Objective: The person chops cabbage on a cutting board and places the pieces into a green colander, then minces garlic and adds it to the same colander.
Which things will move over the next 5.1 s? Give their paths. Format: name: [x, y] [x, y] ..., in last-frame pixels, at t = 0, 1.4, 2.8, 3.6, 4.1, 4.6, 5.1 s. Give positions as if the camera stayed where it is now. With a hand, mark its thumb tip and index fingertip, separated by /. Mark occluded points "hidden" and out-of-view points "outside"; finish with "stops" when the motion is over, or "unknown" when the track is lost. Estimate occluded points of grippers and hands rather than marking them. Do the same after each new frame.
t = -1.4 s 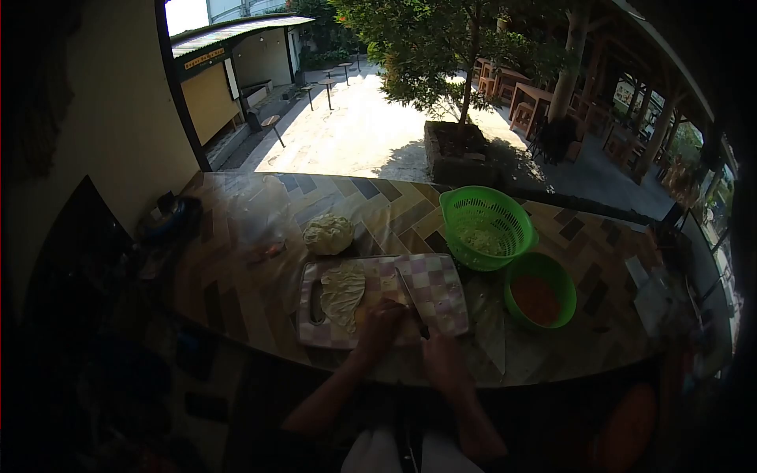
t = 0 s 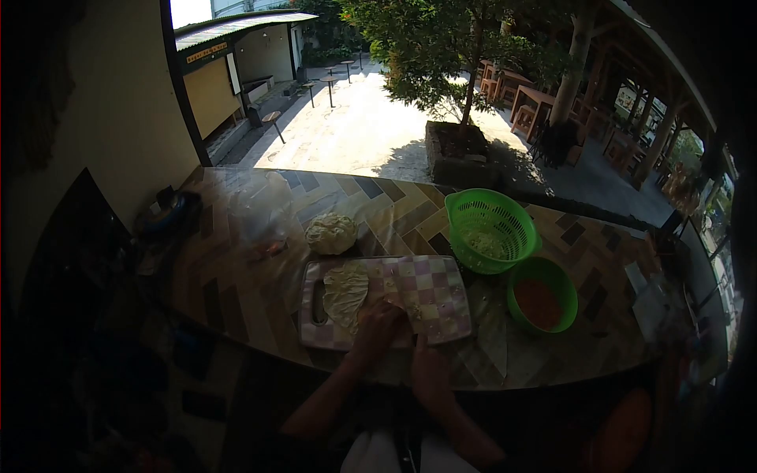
kitchen knife with black handle: [409, 310] [401, 297] [400, 307] [395, 309] [395, 310] [392, 302] [391, 295]
right hand: [413, 352]/[421, 341] [411, 331]/[420, 322] [410, 348]/[421, 336] [402, 345]/[409, 338] [406, 350]/[412, 343] [405, 341]/[414, 335] [404, 329]/[412, 320]

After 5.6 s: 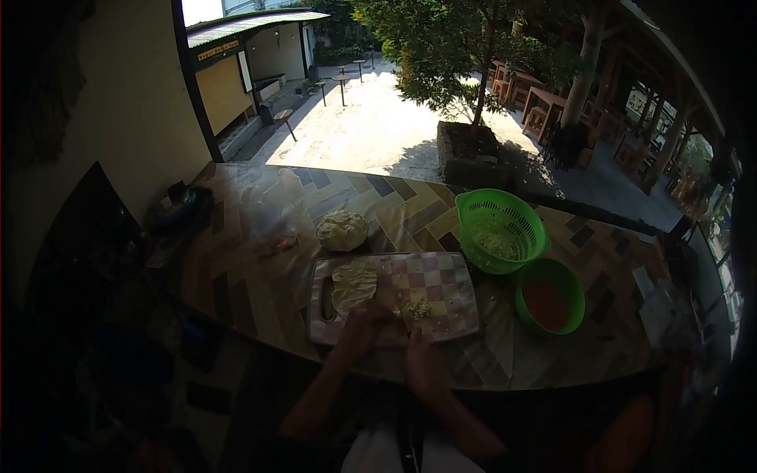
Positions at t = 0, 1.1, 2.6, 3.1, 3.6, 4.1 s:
kitchen knife with black handle: [402, 307] [399, 300] [398, 308] [397, 301] [390, 291] [390, 302]
right hand: [410, 348]/[416, 341] [411, 338]/[421, 332] [404, 344]/[411, 334] [407, 339]/[417, 331] [399, 327]/[406, 318] [400, 343]/[409, 332]

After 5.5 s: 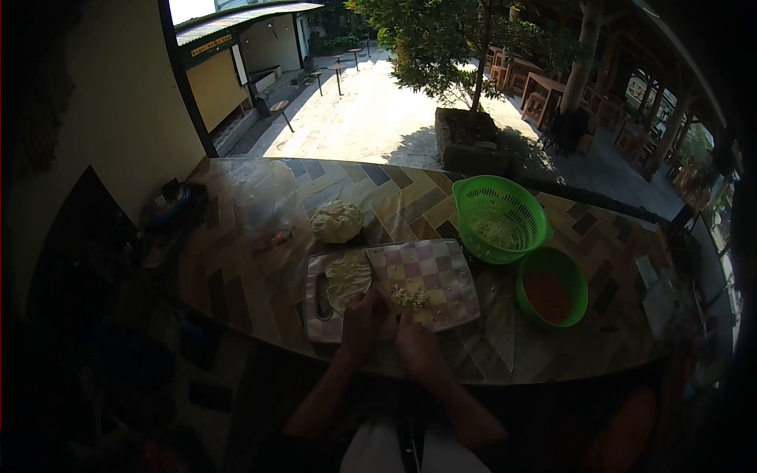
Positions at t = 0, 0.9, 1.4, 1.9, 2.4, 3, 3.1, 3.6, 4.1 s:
kitchen knife with black handle: [384, 289] [405, 288] [412, 280] [410, 283] [415, 286] [418, 284] [418, 284] [413, 290] [410, 286]
left hand: [384, 307]/[380, 302] [395, 307]/[396, 296] [407, 305]/[405, 298] [417, 307]/[415, 303] [416, 304]/[414, 300] [408, 295]/[408, 291] [410, 296]/[408, 292] stops
right hand: [397, 327]/[407, 319] [427, 325]/[433, 317] [434, 310]/[442, 297] [430, 322]/[438, 314] [438, 322]/[444, 317] [434, 318]/[442, 312] [433, 319]/[442, 314] [420, 327]/[430, 320] [421, 324]/[430, 318]

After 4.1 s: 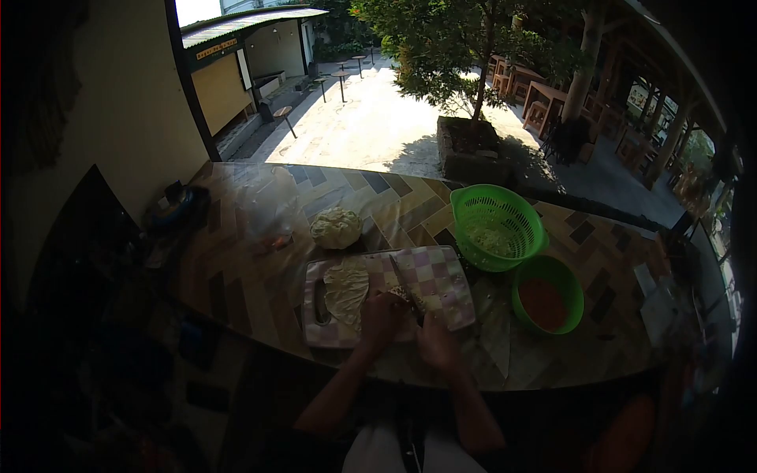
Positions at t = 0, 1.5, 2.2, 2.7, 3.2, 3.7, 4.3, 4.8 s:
left hand: [404, 307]/[404, 301] [391, 300]/[394, 294] [390, 301]/[386, 297] [389, 301]/[386, 297] [390, 289]/[389, 284] [397, 289]/[398, 283] [397, 288]/[398, 283] [395, 290]/[392, 283]
right hand: [417, 329]/[426, 324] [410, 333]/[417, 326] [403, 341]/[410, 330] [403, 339]/[412, 327] [428, 309]/[434, 296] [420, 326]/[430, 319] [411, 327]/[420, 317] [413, 337]/[420, 324]

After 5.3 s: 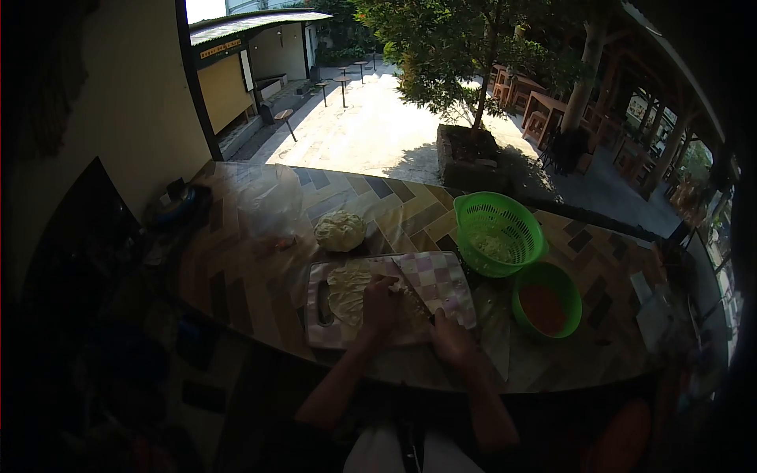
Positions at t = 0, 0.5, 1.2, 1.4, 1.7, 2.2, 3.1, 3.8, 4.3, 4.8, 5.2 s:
kitchen knife with black handle: [414, 291] [411, 297] [409, 301] [406, 290] [411, 302] [422, 303] [402, 298] [399, 291] [401, 294] [412, 302] [415, 291]
left hand: [398, 290]/[398, 279] [398, 299]/[401, 294] [400, 301]/[399, 297] [398, 301]/[399, 297] [401, 304]/[401, 299] [393, 315]/[398, 306] [397, 314]/[398, 309] [395, 312]/[397, 306] [401, 317]/[402, 309] [404, 311]/[405, 304] [408, 313]/[407, 308]
right hand: [430, 326]/[440, 320] [418, 333]/[428, 327] [415, 340]/[425, 324] [421, 330]/[424, 317] [422, 339]/[428, 328] [437, 338]/[444, 328] [407, 341]/[417, 334] [407, 335]/[416, 327] [415, 338]/[421, 328] [424, 338]/[433, 331] [430, 326]/[438, 321]

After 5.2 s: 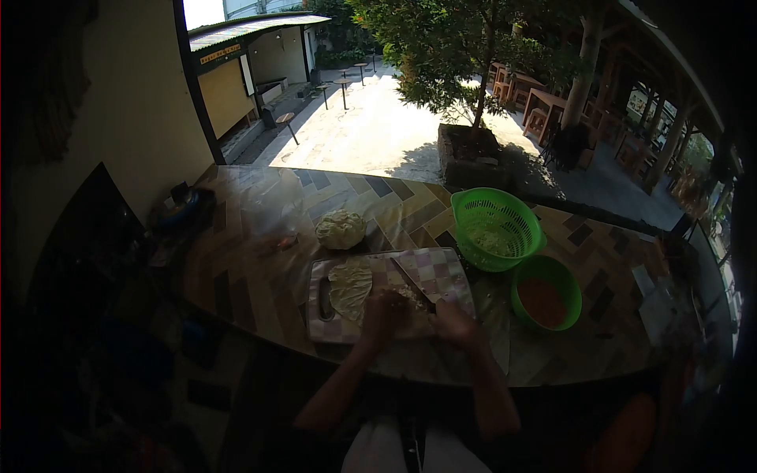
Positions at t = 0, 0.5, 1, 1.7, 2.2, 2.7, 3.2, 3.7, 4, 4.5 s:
left hand: [407, 308]/[406, 303] [408, 305]/[412, 293] [418, 300]/[416, 298] [415, 301]/[415, 297] [414, 293]/[413, 289] stops

